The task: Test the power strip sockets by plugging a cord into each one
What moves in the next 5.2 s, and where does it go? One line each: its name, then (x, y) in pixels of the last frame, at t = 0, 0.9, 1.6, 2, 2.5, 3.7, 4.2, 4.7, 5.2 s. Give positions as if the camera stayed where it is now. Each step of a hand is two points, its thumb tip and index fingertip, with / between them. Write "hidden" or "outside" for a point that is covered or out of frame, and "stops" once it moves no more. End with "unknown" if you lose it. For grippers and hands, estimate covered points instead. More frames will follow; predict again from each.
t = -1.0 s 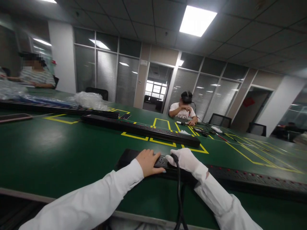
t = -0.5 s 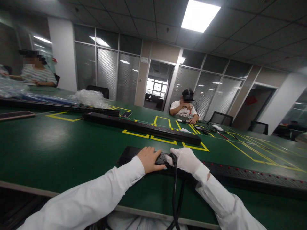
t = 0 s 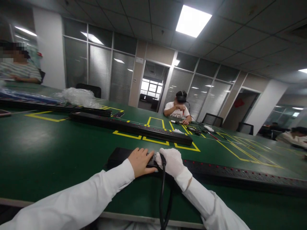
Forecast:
black plug with cord: (163, 160) (155, 159) stops
long black power strip with red lights: (204, 171) (194, 170) (196, 170) (196, 170) (196, 171) (194, 170) (195, 170) (196, 171) (194, 171)
left hand: (157, 169)/(154, 152) (154, 168)/(151, 153) (154, 169)/(152, 152) (153, 169)/(152, 152) (154, 168)/(152, 152) (154, 169)/(152, 153) (153, 168)/(152, 153) (153, 169)/(152, 152) (151, 166)/(151, 153)
right hand: (159, 154)/(163, 156) (151, 153)/(154, 154) stops

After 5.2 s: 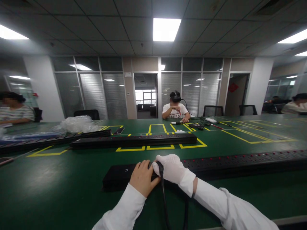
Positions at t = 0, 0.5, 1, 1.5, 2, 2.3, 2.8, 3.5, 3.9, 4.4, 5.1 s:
long black power strip with red lights: (203, 168) (201, 166) (200, 168) (198, 167) (196, 168) (195, 168) (194, 167) (193, 167) (194, 168) (196, 168) (201, 168)

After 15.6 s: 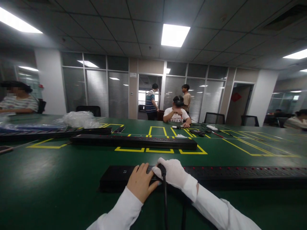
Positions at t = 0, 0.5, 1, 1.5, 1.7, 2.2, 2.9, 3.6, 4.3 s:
black plug with cord: (163, 170) (163, 166) (162, 169) (163, 167) (163, 167) (163, 167) (167, 166) (174, 164) (170, 172)
right hand: (155, 168)/(160, 165) (156, 165)/(159, 164) (155, 169)/(160, 165) (156, 166)/(160, 164) (156, 167)/(160, 164) (156, 167)/(160, 164) (158, 165)/(161, 163) (167, 162)/(170, 165) (166, 169)/(169, 168)

